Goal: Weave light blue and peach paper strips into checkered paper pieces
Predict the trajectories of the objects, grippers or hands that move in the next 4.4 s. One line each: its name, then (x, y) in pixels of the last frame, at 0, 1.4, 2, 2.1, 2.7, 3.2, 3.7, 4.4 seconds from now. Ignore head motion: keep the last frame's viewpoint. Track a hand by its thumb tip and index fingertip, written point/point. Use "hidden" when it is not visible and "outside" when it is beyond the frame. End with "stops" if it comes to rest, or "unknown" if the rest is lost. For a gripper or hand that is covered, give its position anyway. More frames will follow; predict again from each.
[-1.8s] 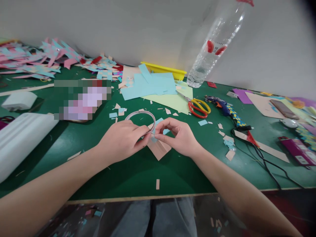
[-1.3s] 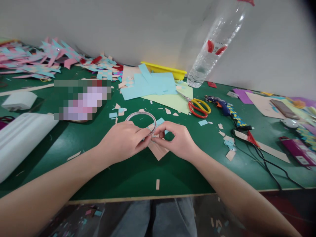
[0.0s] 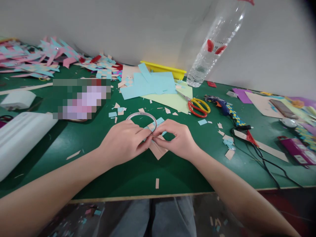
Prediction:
thin white tape roll: (141, 124) (145, 128) (133, 107) (130, 107) (128, 109) stops
left hand: (150, 135)/(145, 138) (149, 135)/(143, 144) (136, 115)/(136, 117) (134, 115)/(135, 116) (139, 123)/(142, 120) (142, 124)/(143, 120) (146, 125)/(145, 121) (140, 127)/(149, 123)
right hand: (155, 137)/(155, 140) (156, 141)/(153, 151) (168, 123)/(165, 121) (168, 124)/(163, 119) (165, 125)/(161, 110) (164, 126)/(160, 114) stops

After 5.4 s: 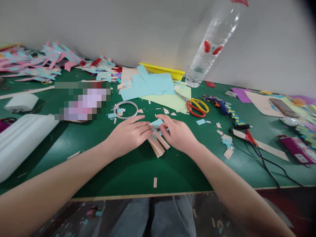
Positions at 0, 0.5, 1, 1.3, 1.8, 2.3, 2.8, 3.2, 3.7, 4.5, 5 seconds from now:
blue and peach woven paper piece: (157, 136) (148, 114) (149, 138) (150, 145) (152, 137) stops
left hand: (148, 131)/(155, 135) (144, 122)/(143, 123) (147, 138)/(151, 135) (148, 137)/(148, 127) (149, 133)/(149, 127) (152, 150)/(160, 130) (151, 150)/(162, 134) (150, 149)/(158, 137) (150, 146)/(160, 131) (150, 147)/(160, 135) (149, 146)/(157, 136)
right hand: (162, 126)/(157, 117) (181, 105)/(181, 96) (177, 107)/(176, 101) (173, 110)/(173, 104) (169, 118)/(168, 106) (168, 119)/(166, 112) (167, 120)/(165, 113) (166, 122)/(163, 116) (166, 136)/(162, 111) (162, 138)/(158, 115) (159, 134)/(154, 117)

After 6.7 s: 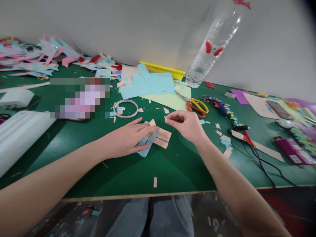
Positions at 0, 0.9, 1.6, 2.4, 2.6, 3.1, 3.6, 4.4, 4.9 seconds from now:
right hand: (165, 121)/(166, 120) (164, 123)/(164, 124) (164, 123)/(161, 121) (165, 126)/(163, 128) (161, 131)/(159, 135) (160, 132)/(161, 129) stops

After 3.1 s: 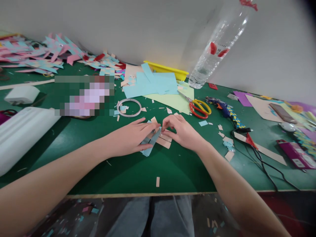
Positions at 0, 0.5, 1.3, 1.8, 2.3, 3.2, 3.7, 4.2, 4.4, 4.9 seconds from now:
right hand: (163, 132)/(164, 129) (162, 133)/(163, 131) (162, 133)/(161, 131) (163, 131)/(163, 130) (163, 133)/(165, 135) (160, 131)/(162, 134) (160, 133)/(160, 136) stops

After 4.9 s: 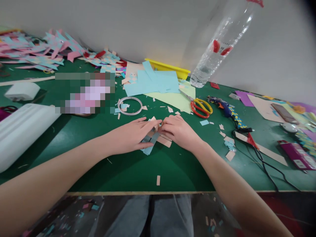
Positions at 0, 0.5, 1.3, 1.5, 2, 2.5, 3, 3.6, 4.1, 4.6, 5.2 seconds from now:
left hand: (154, 144)/(162, 123) (153, 144)/(162, 123) (153, 143)/(162, 123) (153, 143)/(162, 123) (153, 144)/(162, 123) (152, 144)/(162, 123) (152, 144)/(159, 129) (152, 144)/(160, 131) (153, 144)/(160, 138) stops

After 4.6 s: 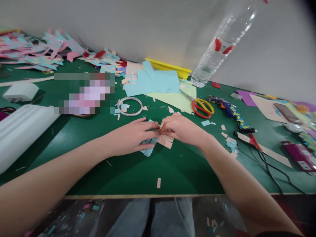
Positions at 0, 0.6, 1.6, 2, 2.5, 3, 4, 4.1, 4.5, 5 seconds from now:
right hand: (162, 131)/(161, 137) (162, 132)/(161, 137) (161, 132)/(162, 138) (162, 132)/(162, 138) (162, 133)/(161, 138) (162, 134)/(164, 138) (165, 133)/(164, 137) (166, 133)/(165, 136) (164, 134)/(167, 136) (164, 136)/(164, 138)

